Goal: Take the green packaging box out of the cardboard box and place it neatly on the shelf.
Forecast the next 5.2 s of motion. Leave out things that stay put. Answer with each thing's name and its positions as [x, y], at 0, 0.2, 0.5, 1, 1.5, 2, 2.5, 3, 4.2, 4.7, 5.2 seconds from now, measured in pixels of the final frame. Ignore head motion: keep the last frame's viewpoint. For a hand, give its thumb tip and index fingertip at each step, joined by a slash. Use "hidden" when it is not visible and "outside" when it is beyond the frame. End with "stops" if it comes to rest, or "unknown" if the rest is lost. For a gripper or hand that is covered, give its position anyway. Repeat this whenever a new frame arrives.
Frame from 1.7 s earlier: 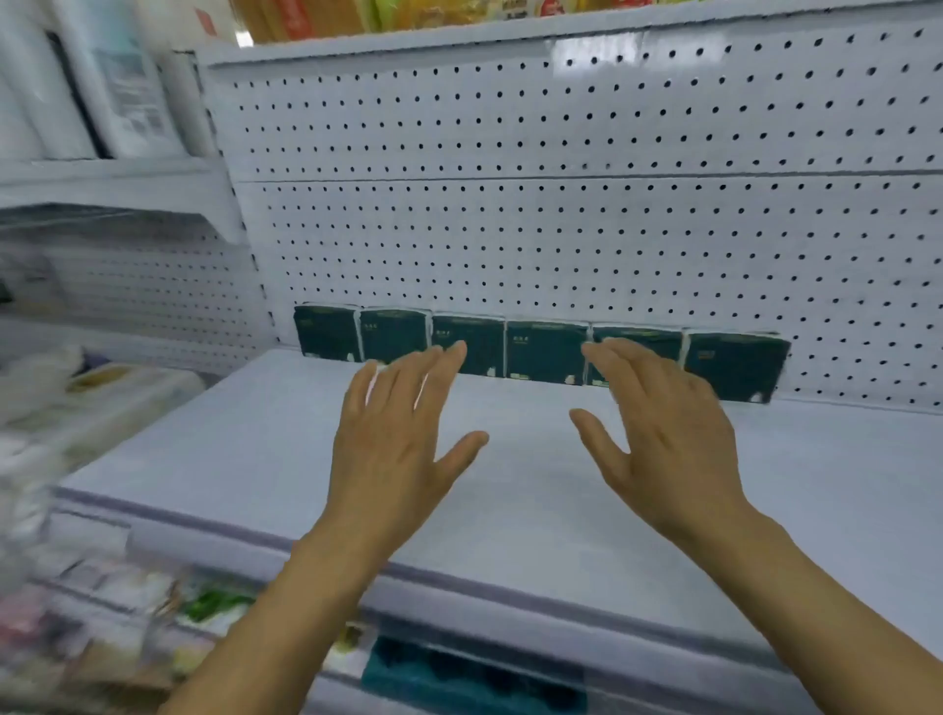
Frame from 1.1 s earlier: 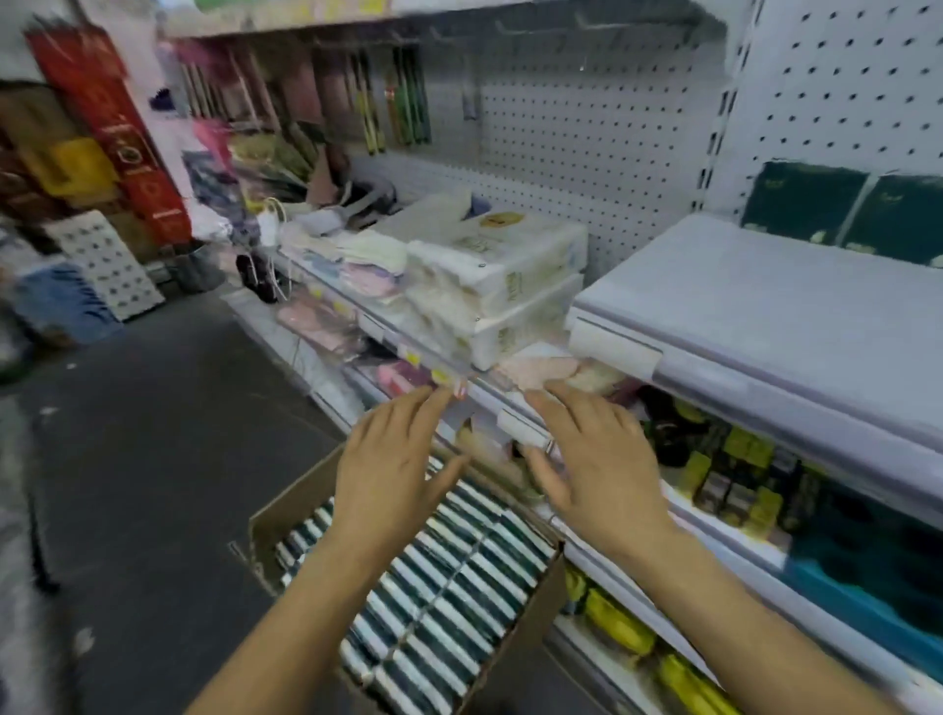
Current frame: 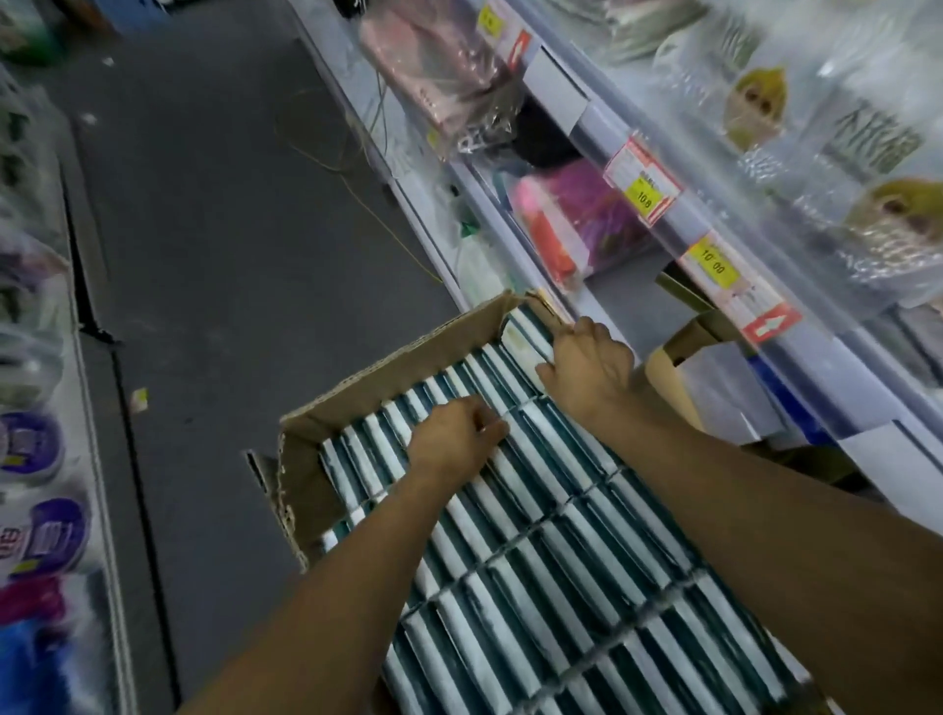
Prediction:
green tissue pack: [528, 339] [528, 340] [544, 331] [613, 425] hidden hidden hidden hidden hidden hidden hidden
green tissue pack: hidden hidden [500, 405] [530, 496] hidden hidden hidden hidden hidden hidden hidden
left hand: [504, 420]/[492, 432] [497, 417]/[495, 428] [473, 367]/[471, 383] [559, 359]/[537, 361] unknown
right hand: [547, 356]/[566, 338] [556, 351]/[565, 340] [563, 352]/[581, 350] [603, 460]/[677, 376] unknown

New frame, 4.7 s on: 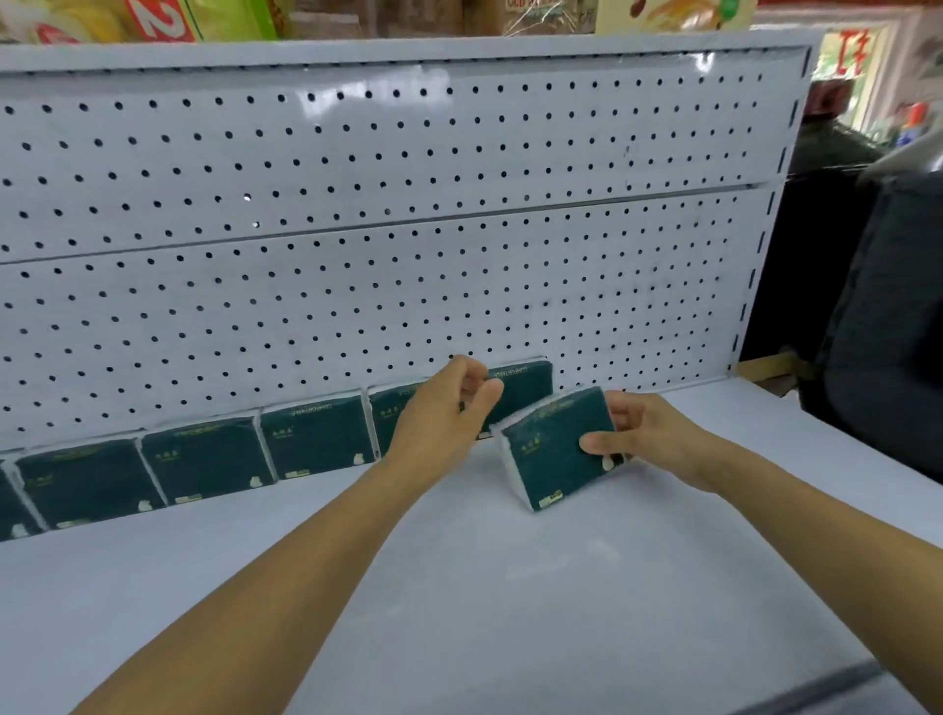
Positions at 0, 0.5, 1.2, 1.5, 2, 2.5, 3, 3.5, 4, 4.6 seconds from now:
green tissue pack: [560, 447] [604, 386] [596, 383] [594, 391] [594, 391] hidden hidden hidden hidden hidden
left hand: [500, 380]/[492, 376] [494, 440]/[504, 378] [512, 418]/[518, 354] [488, 424]/[468, 335] outside unknown
right hand: [581, 445]/[573, 422] [623, 383]/[622, 367] [613, 382]/[634, 368] [578, 418]/[589, 362] outside/[113, 711] unknown

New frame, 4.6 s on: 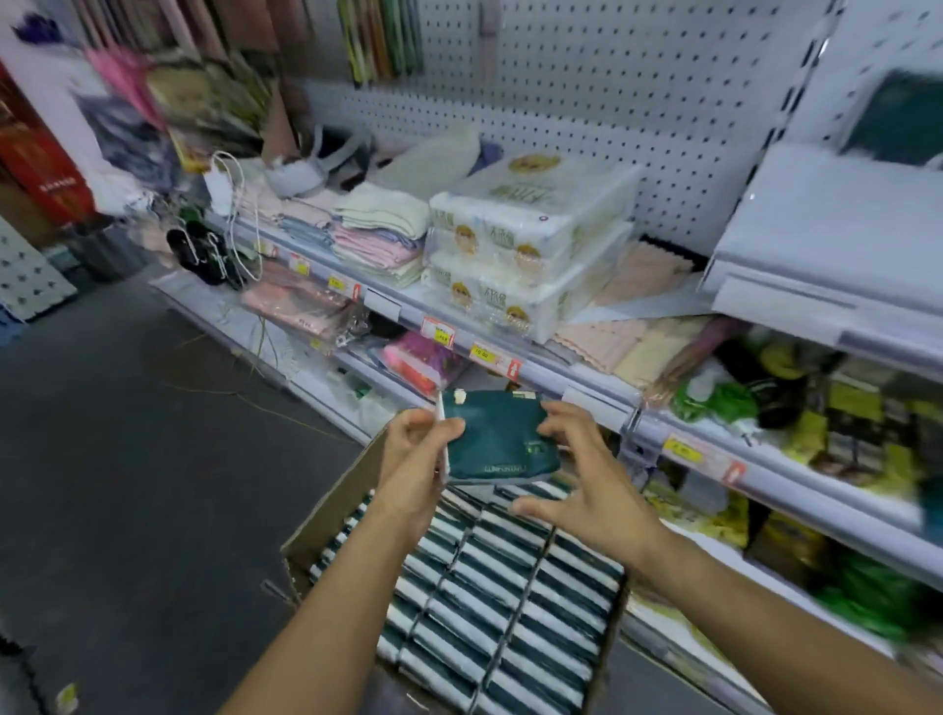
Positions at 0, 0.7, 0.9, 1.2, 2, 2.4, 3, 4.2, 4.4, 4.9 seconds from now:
green tissue pack: [498, 435] [920, 255] outside outside outside [936, 120] outside [932, 121] stops
green tissue pack: [446, 450] [760, 281] [926, 201] outside [817, 112] [831, 111] outside outside outside outside
left hand: [465, 423]/[442, 415] [785, 194]/[799, 225] [893, 154]/[889, 169] outside [797, 69]/[790, 86] [813, 64]/[807, 84] outside [929, 134]/[880, 74] outside/[900, 26] outside
right hand: [510, 495]/[532, 433] outside outside outside outside [942, 127]/outside outside outside outside outside

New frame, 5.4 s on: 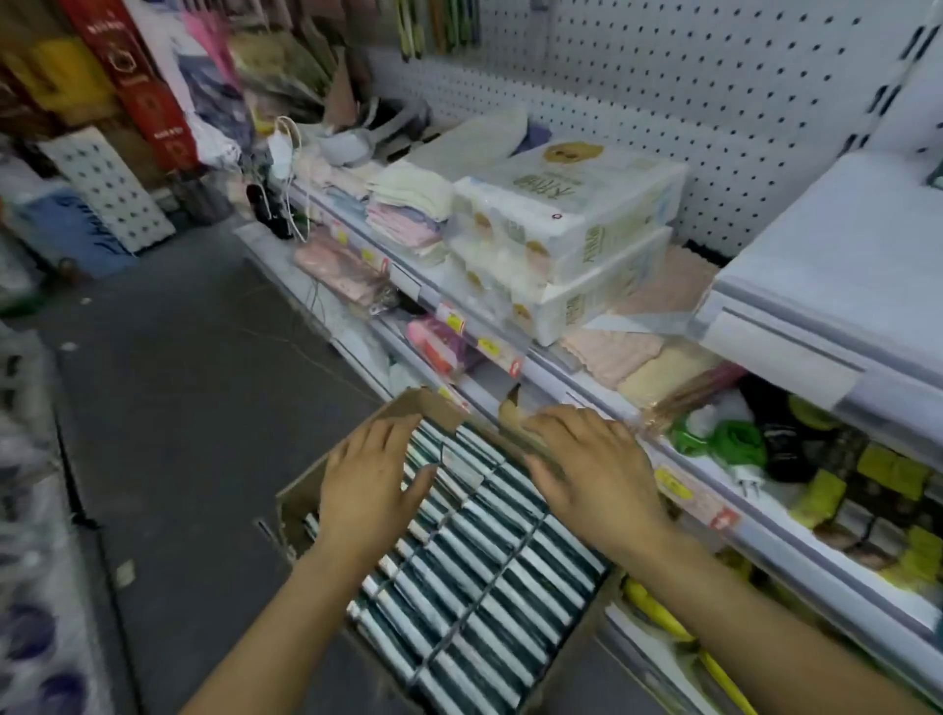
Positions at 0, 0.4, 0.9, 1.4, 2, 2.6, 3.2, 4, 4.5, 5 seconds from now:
green tissue pack: hidden hidden [467, 449] [475, 444] [808, 525] outside outside outside stops
green tissue pack: hidden hidden [432, 510] [428, 475] [636, 469] outside outside outside outside outside
left hand: [434, 466]/[419, 420] [404, 485]/[402, 463] [409, 514]/[428, 491] [417, 461]/[410, 448] [750, 539]/[698, 446] outside outside outside outside outside
right hand: [534, 454]/[527, 424] [471, 472]/[473, 462] [469, 473]/[479, 456] [481, 468]/[495, 450] [909, 687]/[940, 556] unknown

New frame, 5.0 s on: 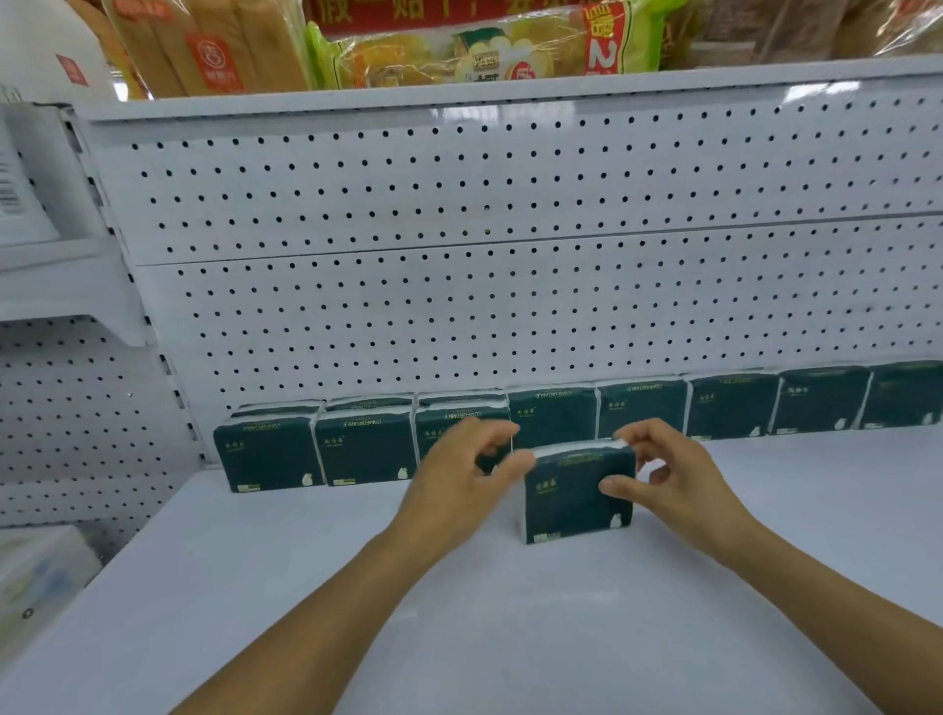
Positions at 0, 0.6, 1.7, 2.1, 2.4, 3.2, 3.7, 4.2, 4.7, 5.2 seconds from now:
green tissue pack: [578, 491] [559, 433] stops
left hand: [528, 456]/[522, 430] [458, 443]/[456, 380] outside unknown
right hand: [602, 483]/[616, 451] [580, 425]/[599, 399] outside outside unknown

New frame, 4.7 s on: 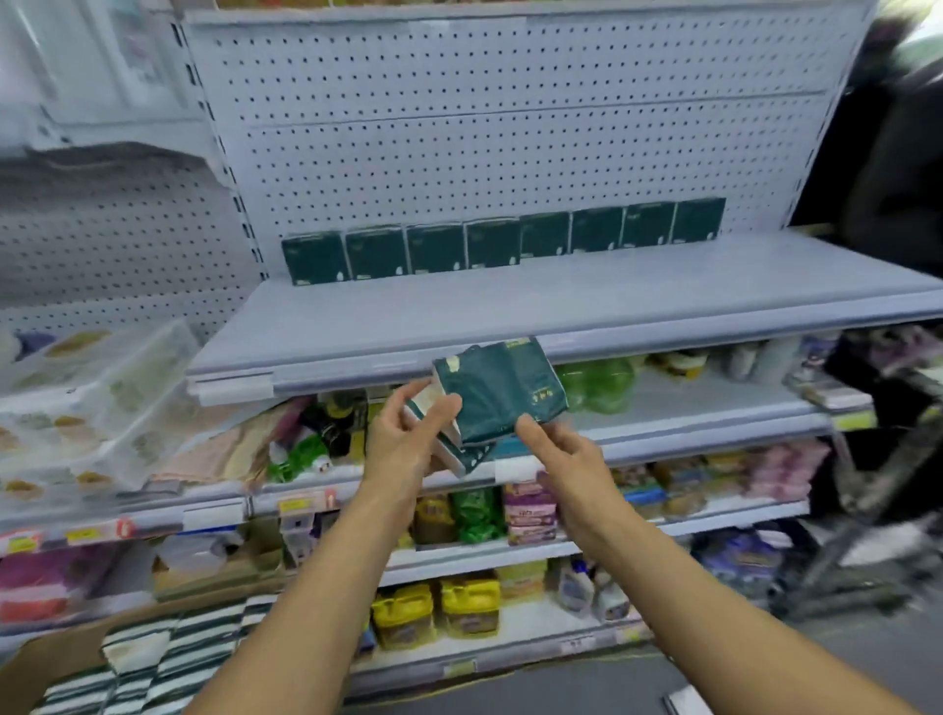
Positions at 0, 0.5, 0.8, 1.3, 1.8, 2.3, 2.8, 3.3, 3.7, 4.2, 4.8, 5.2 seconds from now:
green tissue pack: [500, 389] [631, 245] [595, 243] [565, 243] [548, 234] [553, 231] [557, 227] [557, 227] [557, 227] [557, 227] [557, 227] hidden
green tissue pack: [449, 435] [529, 279] [508, 252] [500, 252] [504, 247] [554, 212] [590, 226] [618, 235] [605, 231] [610, 220] [610, 220] hidden
left hand: [458, 396]/[436, 380] [515, 266]/[503, 250] [497, 233]/[480, 228] [488, 237]/[477, 233] [492, 233]/[487, 229] [512, 189]/[535, 219] [586, 219]/[579, 203] [560, 240]/[555, 197] [544, 264]/[540, 223] [567, 219]/[554, 180] [492, 281]/[460, 236] [266, 517]/[206, 467]
right hand: [517, 417]/[513, 422] [646, 251]/[656, 247] [602, 228]/[604, 216] [574, 241]/[566, 218] [556, 239]/[549, 208] [569, 216]/[574, 208] [591, 237]/[587, 182] [626, 233]/[640, 212] [612, 228]/[626, 205] [605, 218]/[606, 189] [524, 274]/[521, 236] [333, 463]/[321, 415]

